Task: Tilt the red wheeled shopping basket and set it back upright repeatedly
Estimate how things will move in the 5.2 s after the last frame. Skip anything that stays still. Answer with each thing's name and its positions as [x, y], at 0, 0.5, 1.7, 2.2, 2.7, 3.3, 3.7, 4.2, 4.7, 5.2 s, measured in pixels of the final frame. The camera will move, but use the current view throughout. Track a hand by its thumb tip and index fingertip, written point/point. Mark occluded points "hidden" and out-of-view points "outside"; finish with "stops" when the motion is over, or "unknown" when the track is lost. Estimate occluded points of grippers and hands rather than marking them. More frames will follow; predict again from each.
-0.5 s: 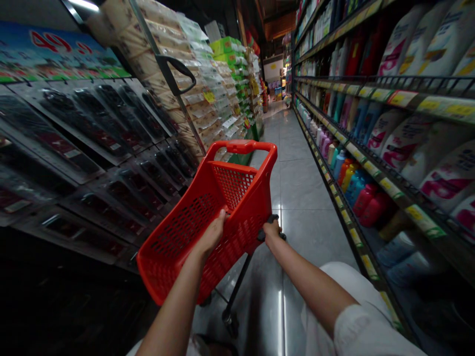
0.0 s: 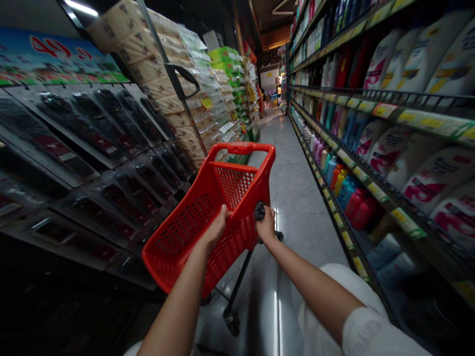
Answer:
red wheeled shopping basket: [215, 220] [218, 217] [219, 217] [221, 217] [220, 214] [225, 213] [225, 210] [227, 207] [227, 201] [226, 200]
dark gray cloth: [260, 212] [261, 211] [255, 190] [239, 215] [257, 204] [273, 214] [262, 201] [255, 210] [253, 203] [248, 214]
left hand: [227, 203]/[246, 217] [226, 201]/[248, 213] [224, 198]/[250, 208] [206, 214]/[233, 220] [229, 233]/[233, 218] [245, 229]/[245, 214] [248, 224]/[247, 211] [246, 221]/[246, 208] [246, 214]/[246, 203] [244, 210]/[244, 200]
right hand: [258, 222]/[259, 206] [263, 222]/[258, 205] [258, 209]/[245, 190] [244, 232]/[227, 216] [253, 219]/[254, 200] [267, 219]/[272, 208] [259, 212]/[263, 194] [252, 225]/[254, 204] [250, 216]/[253, 197] [245, 231]/[247, 209]

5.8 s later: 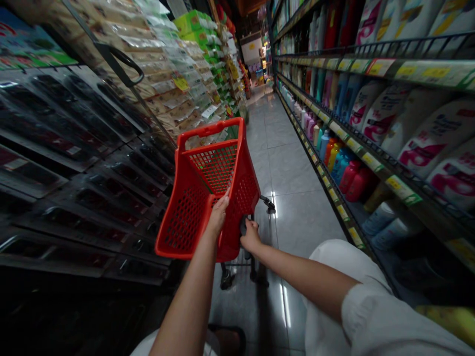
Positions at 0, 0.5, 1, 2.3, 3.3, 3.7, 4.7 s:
red wheeled shopping basket: [211, 192] [210, 194] [206, 195] [205, 199] [204, 198] [202, 198] [205, 195]
dark gray cloth: [246, 226] [238, 217] [240, 202] [224, 219] [232, 211] [230, 227] [238, 211]
left hand: [230, 197]/[232, 188] [221, 193]/[233, 190] [210, 193]/[233, 190] [204, 210]/[227, 204] [207, 205]/[227, 197] [215, 203]/[228, 198] [228, 210]/[226, 199]
right hand: [241, 238]/[240, 219] [235, 231]/[234, 206] [239, 210]/[234, 193] [234, 231]/[214, 217] [233, 219]/[225, 203] [230, 239]/[222, 218] [235, 215]/[234, 195]

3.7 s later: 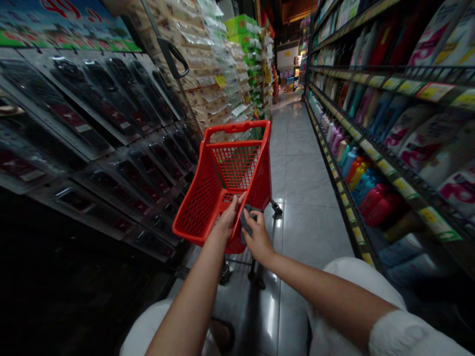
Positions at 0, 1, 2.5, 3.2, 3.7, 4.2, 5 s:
dark gray cloth: [247, 220] [255, 206] [259, 216] [273, 230] [269, 237] [275, 215] [269, 204]
left hand: [238, 194]/[250, 192] [250, 202]/[248, 192] [259, 202]/[261, 206] [271, 195]/[271, 203] [267, 193]/[267, 200] [266, 188]/[267, 200] [264, 188]/[264, 199]
right hand: [245, 231]/[242, 209] [252, 210]/[254, 190] [258, 229]/[258, 206] [274, 238]/[269, 217] [269, 243]/[265, 220] [274, 227]/[269, 206] [270, 215]/[259, 205]

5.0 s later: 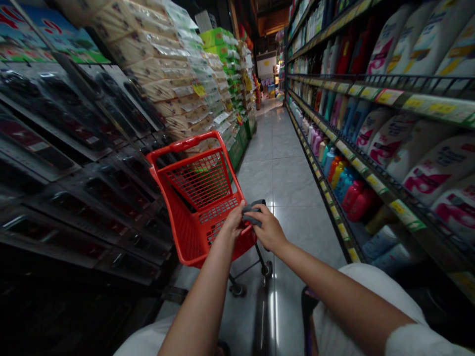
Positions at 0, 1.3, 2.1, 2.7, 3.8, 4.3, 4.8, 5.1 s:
dark gray cloth: [252, 213] [262, 220] [254, 228] [257, 230] [262, 233] [266, 210] [271, 210] [267, 213]
left hand: [247, 196]/[248, 208] [250, 195]/[246, 206] [252, 209]/[246, 214] [248, 232]/[243, 240] unknown
right hand: [254, 225]/[242, 215] [260, 223]/[258, 208] [252, 239]/[246, 224] [254, 241]/[249, 225] [260, 231]/[252, 222] [264, 214]/[261, 201] [266, 213]/[262, 200] [263, 223]/[258, 206]

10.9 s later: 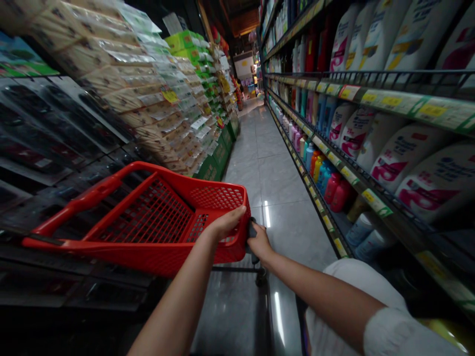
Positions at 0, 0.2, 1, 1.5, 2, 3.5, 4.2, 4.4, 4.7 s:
red wheeled shopping basket: [160, 222] [159, 222] [145, 241] [129, 252] [129, 254] [139, 252] [132, 253] [127, 257] [122, 261]
dark gray cloth: [252, 229] [250, 230] [254, 222] [247, 208] [247, 209] [252, 217] [252, 227] [248, 224] [247, 221]
left hand: [248, 212]/[250, 214] [246, 217]/[248, 215] [249, 202]/[247, 207] [237, 230]/[244, 213] [236, 233]/[243, 211] [241, 227]/[245, 208] [240, 219]/[241, 212] [226, 225]/[221, 232] [228, 220]/[225, 228]
right hand: [249, 242]/[247, 223] [248, 238]/[246, 219] [253, 232]/[247, 211] [249, 224]/[238, 205] [250, 222]/[238, 205] [252, 230]/[243, 212] [248, 232]/[243, 220] [246, 234]/[244, 214] [246, 228]/[244, 209]

